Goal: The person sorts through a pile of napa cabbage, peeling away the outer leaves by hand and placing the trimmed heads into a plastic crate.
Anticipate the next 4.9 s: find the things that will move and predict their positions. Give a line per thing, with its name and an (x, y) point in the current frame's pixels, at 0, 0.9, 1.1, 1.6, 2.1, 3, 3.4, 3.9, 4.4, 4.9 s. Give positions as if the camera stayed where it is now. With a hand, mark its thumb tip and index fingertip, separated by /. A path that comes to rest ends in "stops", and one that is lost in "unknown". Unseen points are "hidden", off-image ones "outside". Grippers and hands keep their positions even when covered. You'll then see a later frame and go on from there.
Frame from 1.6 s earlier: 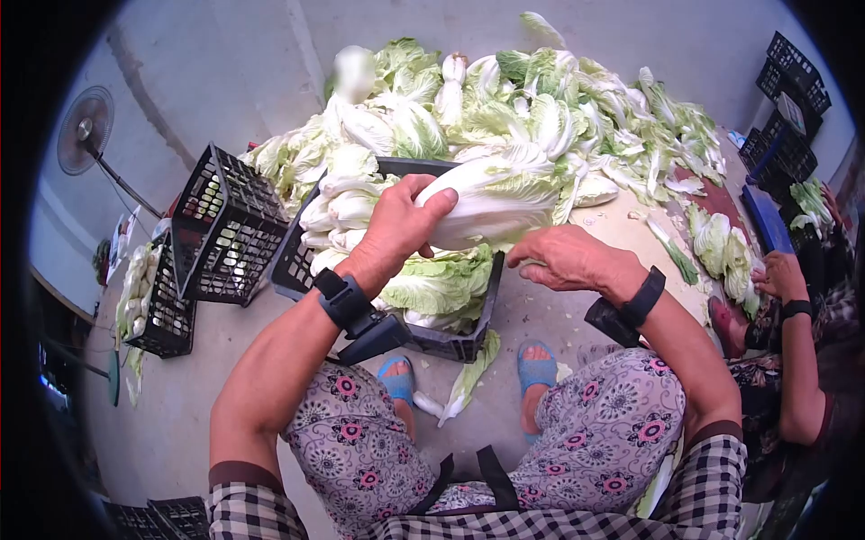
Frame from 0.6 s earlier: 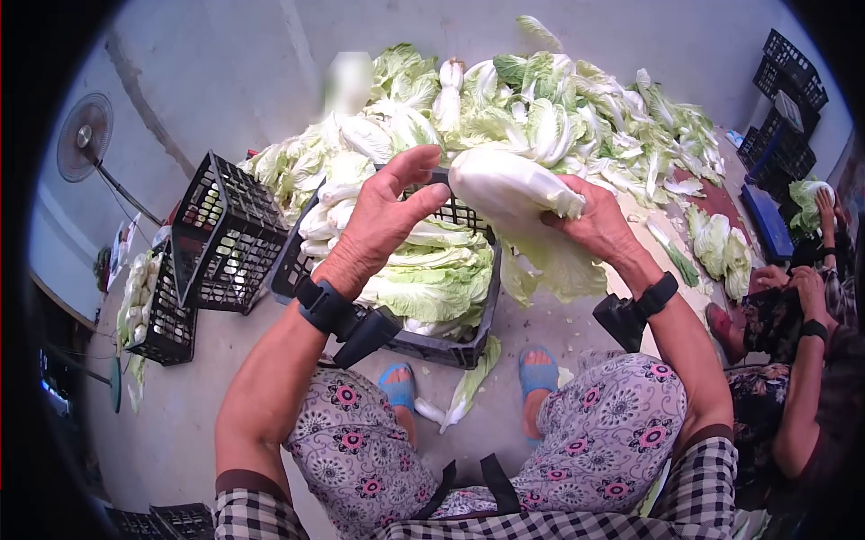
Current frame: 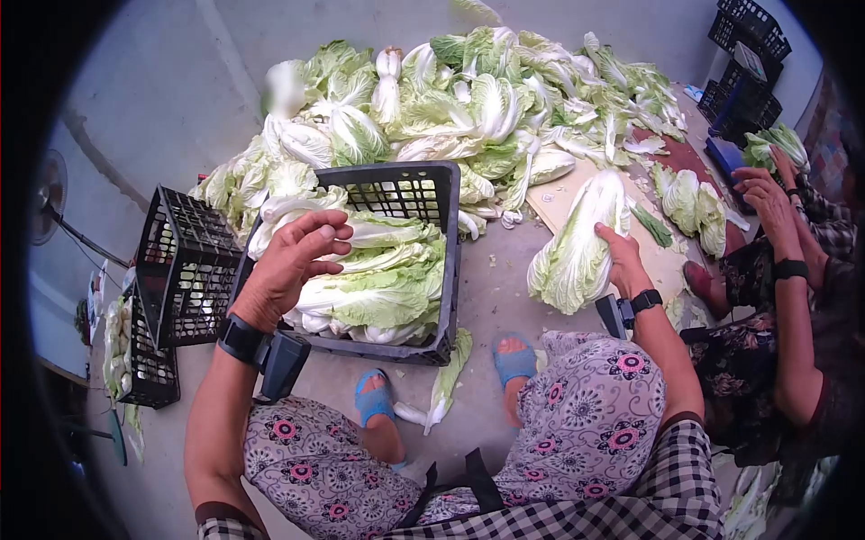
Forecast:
pale napa cabbage: (584, 243) (547, 174) (547, 174) (547, 174) (547, 174) hidden hidden hidden hidden hidden
slender napa cabbage: (385, 229) (385, 229) (375, 229) (390, 230) (405, 230) (550, 196) (611, 242) (617, 236) stops
short napa cabbage: hidden (271, 217) (271, 217) (271, 217) (271, 217) (330, 229) (331, 225) (388, 221) (366, 232) (397, 240)
left hand: (332, 227)/(344, 221) (340, 257)/(340, 222) (349, 245)/(351, 217) (336, 209)/(334, 172) (368, 233)/(375, 208) (334, 262)/(326, 235) (328, 246)/(325, 217) (328, 248)/(331, 211) (350, 254)/(357, 224) (305, 234)/(305, 223)
right hand: (595, 225)/(594, 219) (457, 218)/(450, 205) (453, 229)/(446, 217) (419, 244)/(406, 198) (409, 218)/(413, 187) (554, 177)/(563, 165) (617, 199)/(629, 190) (481, 188)/(478, 187) (416, 267)/(404, 213) (440, 243)/(434, 228)

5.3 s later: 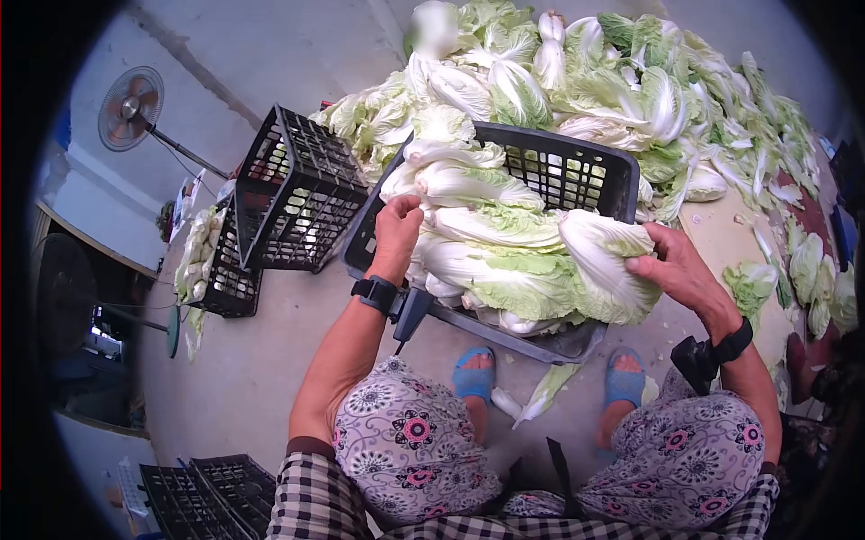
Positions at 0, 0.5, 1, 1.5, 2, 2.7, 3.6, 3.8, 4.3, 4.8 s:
short napa cabbage: (608, 263) (606, 266) (611, 266) (612, 271) (611, 274) (628, 276) (690, 265) (696, 268) (716, 270) (717, 311)
large leafy napa cabbage: (500, 278) (500, 278) (500, 278) (508, 279) (503, 279) (566, 260) (690, 298) (721, 294) (728, 282) (662, 271)
left hand: (421, 212)/(422, 202) (435, 220)/(429, 215) (451, 220)/(438, 211) (456, 264)/(433, 242) (456, 244)/(440, 248) (442, 230)/(418, 207) (499, 226)/(446, 155) (535, 229)/(485, 161) (541, 216)/(502, 162) (551, 241)/(513, 147)
right hand: (630, 263)/(622, 244) (629, 264)/(620, 244) (633, 267)/(624, 246) (633, 268)/(623, 243) (627, 261)/(617, 245) (644, 266)/(634, 249) (704, 252)/(693, 229) (705, 249)/(699, 240) (728, 252)/(731, 243) (734, 201)/(747, 133)

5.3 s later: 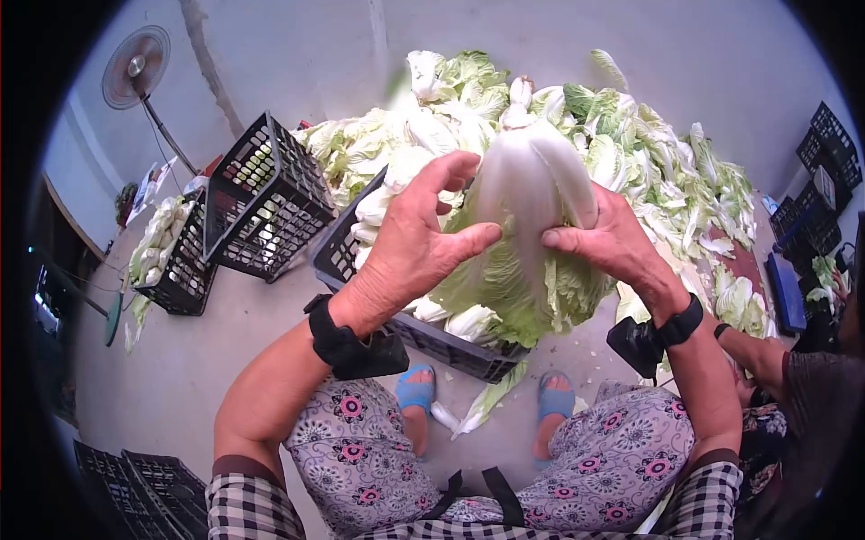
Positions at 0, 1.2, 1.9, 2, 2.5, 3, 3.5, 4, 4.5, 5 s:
large leafy napa cabbage: (524, 223) (462, 262) (495, 232) (495, 229) (506, 266) (495, 262) (549, 276) (602, 253) (710, 258) (687, 279)
left hand: (494, 239)/(469, 151) (461, 250)/(464, 170) (513, 274)/(489, 164) (510, 263)/(482, 164) (494, 224)/(488, 167) (477, 193)/(479, 175) (432, 175)/(493, 191) (482, 182)/(471, 166) (499, 203)/(490, 177) (488, 208)/(493, 202)
right hand: (542, 241)/(541, 187) (533, 259)/(536, 210) (526, 276)/(531, 204) (525, 280)/(532, 202) (535, 266)/(533, 206) (534, 249)/(529, 214) (576, 212)/(544, 194) (551, 272)/(545, 200) (605, 237)/(611, 185) (711, 267)/(719, 260)

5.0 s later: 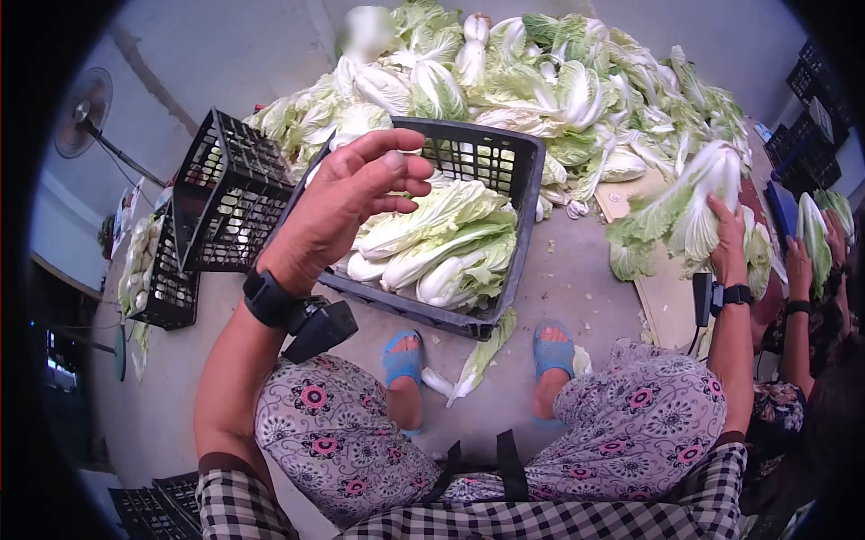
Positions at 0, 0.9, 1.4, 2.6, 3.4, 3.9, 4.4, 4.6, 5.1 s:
large leafy napa cabbage: (683, 209) (842, 300) stops
crinkled pale napa cabbage: (426, 216) (439, 215) (441, 186) (503, 190) (504, 183) (475, 181) (492, 177) (490, 177) (477, 176)
left hand: (402, 152)/(419, 144) (385, 259)/(374, 230) (384, 210)/(396, 168) (492, 178)/(477, 122) (479, 194)/(495, 142) (469, 183)/(466, 129) (488, 195)/(476, 128) (483, 188)/(471, 129) (496, 176)/(466, 102)
right hand: (709, 194)/(717, 187) (616, 177)/(611, 165) (598, 165)/(589, 148) (530, 193)/(529, 132) (545, 173)/(547, 117) (522, 201)/(531, 111) (528, 202)/(555, 105) (540, 197)/(555, 108) (521, 212)/(534, 111)

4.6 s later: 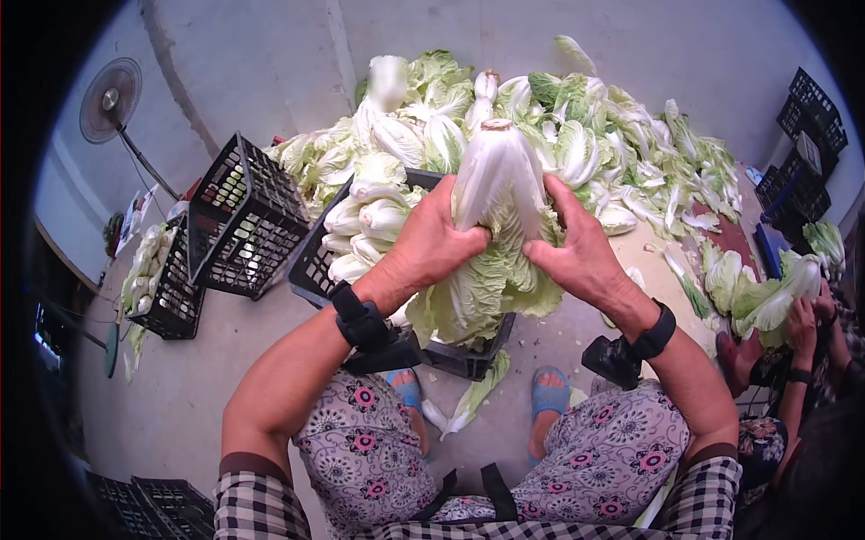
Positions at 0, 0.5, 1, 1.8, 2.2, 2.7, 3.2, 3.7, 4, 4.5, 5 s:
crinkled pale napa cabbage: (492, 229) (482, 228) (504, 200) (634, 208) (657, 302) (657, 302) (657, 302) hidden hidden hidden hidden
green-leaved napa cabbage: (447, 285) (447, 285) (447, 285) (447, 285) (447, 285) (447, 285) (453, 279) (436, 205) (516, 224) (505, 233) (509, 240)
left hand: (487, 238)/(480, 190) (498, 229)/(477, 168) (453, 168)/(491, 182) (480, 214)/(484, 217) (473, 221)/(478, 219) (429, 282)/(421, 263) (413, 316)/(411, 281) (403, 201)/(404, 191) (500, 227)/(480, 177) (484, 198)/(452, 149) (499, 230)/(483, 162)
right hand: (531, 247)/(547, 175) (515, 257)/(530, 178) (535, 212)/(542, 166) (643, 214)/(650, 199) (703, 260)/(718, 262) (600, 223)/(592, 213) (580, 233)/(572, 222) (551, 250)/(563, 173) (543, 243)/(552, 183) (544, 249)/(548, 191) (555, 226)/(548, 214)

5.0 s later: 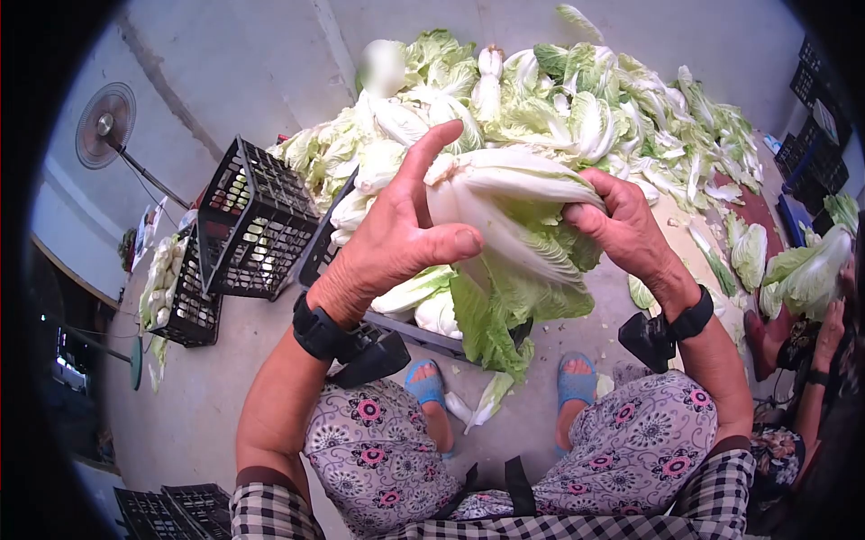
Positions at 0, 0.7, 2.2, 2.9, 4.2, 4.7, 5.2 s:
green-leaved napa cabbage: (511, 232) (496, 248) (681, 262) (642, 273) stops
plump white napa cabbage: (477, 306) (477, 306) (477, 306) (478, 287) (522, 208) (539, 226) (527, 226)
left hand: (492, 227)/(472, 145) (501, 198)/(475, 150) (429, 181)/(439, 171) (444, 316)/(433, 291) (480, 170)/(502, 210) (536, 235)/(519, 189) (517, 212)/(502, 187)
right hand: (564, 213)/(556, 198) (532, 269)/(525, 198) (723, 237)/(737, 241) (623, 216)/(617, 206) (545, 246)/(534, 163) (570, 218)/(570, 151) (562, 220)/(574, 152)

